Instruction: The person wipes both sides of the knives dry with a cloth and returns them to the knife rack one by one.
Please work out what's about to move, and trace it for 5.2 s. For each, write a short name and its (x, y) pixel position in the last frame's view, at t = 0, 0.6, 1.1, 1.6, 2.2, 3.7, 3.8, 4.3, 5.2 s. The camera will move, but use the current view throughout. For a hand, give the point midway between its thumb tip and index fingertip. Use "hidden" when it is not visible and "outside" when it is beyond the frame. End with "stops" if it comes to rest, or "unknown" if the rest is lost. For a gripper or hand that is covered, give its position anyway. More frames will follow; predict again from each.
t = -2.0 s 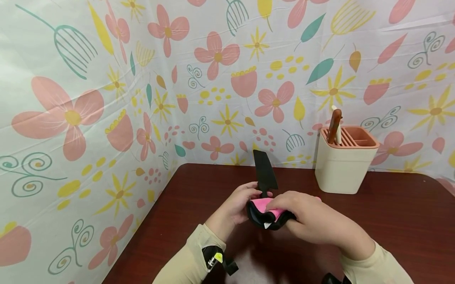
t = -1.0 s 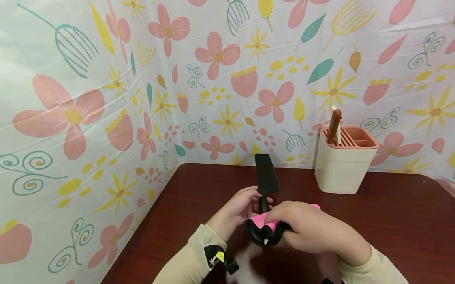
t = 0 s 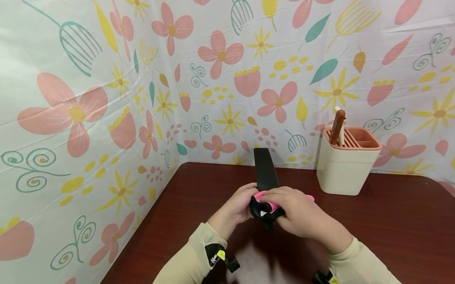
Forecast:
black kitchen knife: (267, 180) (266, 183) (266, 186) (264, 176) (261, 174) (257, 175) stops
pink cloth with black edging: (268, 204) (269, 221) (272, 235) (279, 192) (266, 195) (265, 208) (266, 208) (267, 212) (280, 221)
left hand: (272, 190) (273, 192) (273, 191) (273, 188) (270, 184) (271, 187) (272, 187) (273, 186) (262, 183)
right hand: (275, 206) (280, 227) (280, 237) (288, 190) (274, 195) (279, 210) (279, 211) (282, 218) (289, 217)

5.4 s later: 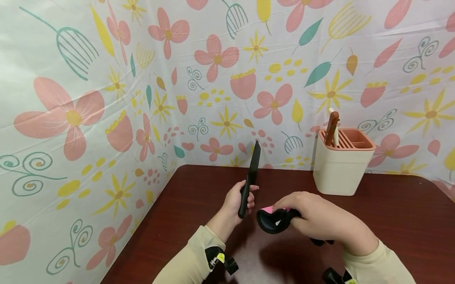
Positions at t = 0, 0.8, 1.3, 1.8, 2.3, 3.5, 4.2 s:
black kitchen knife: (251, 175) (245, 176) (249, 173) (256, 174) (260, 177) (260, 166) (265, 180)
pink cloth with black edging: (277, 219) (284, 208) (284, 172) (266, 140) (265, 149) (268, 178) (272, 146)
left hand: (260, 184) (261, 186) (266, 188) (273, 192) (278, 197) (276, 193) (281, 201)
right hand: (287, 215) (291, 204) (289, 166) (274, 136) (271, 148) (270, 176) (281, 144)

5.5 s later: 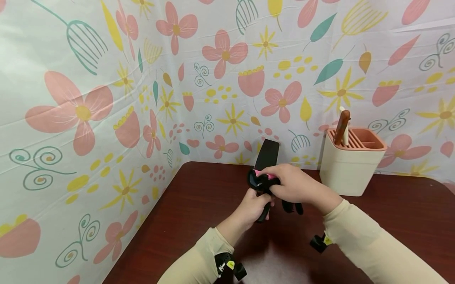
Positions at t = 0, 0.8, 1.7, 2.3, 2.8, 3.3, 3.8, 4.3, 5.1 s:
black kitchen knife: (266, 164) (269, 174) (270, 180) (265, 162) (260, 169) (259, 173) (255, 173) (259, 173) (260, 174)
pink cloth with black edging: (266, 181) (275, 139) (267, 171) (280, 180) (271, 187) (270, 201) (265, 218) (282, 207) (268, 201)
left hand: (282, 192) (284, 197) (283, 195) (275, 183) (273, 185) (272, 184) (267, 183) (272, 184) (274, 186)
right hand: (272, 180) (285, 138) (275, 170) (280, 175) (277, 188) (278, 202) (275, 218) (281, 203) (277, 202)

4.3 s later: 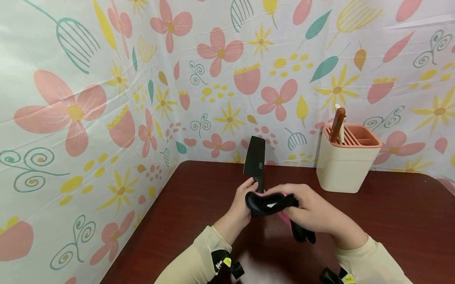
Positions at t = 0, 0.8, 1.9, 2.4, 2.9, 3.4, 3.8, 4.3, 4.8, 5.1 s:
pink cloth with black edging: (278, 205) (265, 199) (271, 220) (272, 200) (266, 207) (263, 215) (261, 220) (266, 225) (285, 220) (299, 224)
right hand: (277, 202) (273, 200) (272, 214) (276, 193) (273, 204) (270, 214) (268, 221) (274, 222) (290, 217) (304, 221)

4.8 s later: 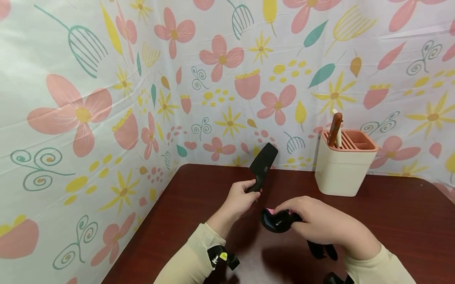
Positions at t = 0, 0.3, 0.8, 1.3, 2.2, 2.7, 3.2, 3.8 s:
black kitchen knife: (259, 170) (256, 169) (256, 170) (257, 172) (304, 133) (332, 110) (343, 108) hidden
pink cloth with black edging: (284, 221) (298, 225) (319, 236) (340, 247) stops
left hand: (266, 186) (263, 184) (255, 177) (254, 167) (309, 104) (339, 77) (353, 75) unknown
right hand: (289, 218) (303, 223) (329, 236) (334, 227) (372, 157) stops

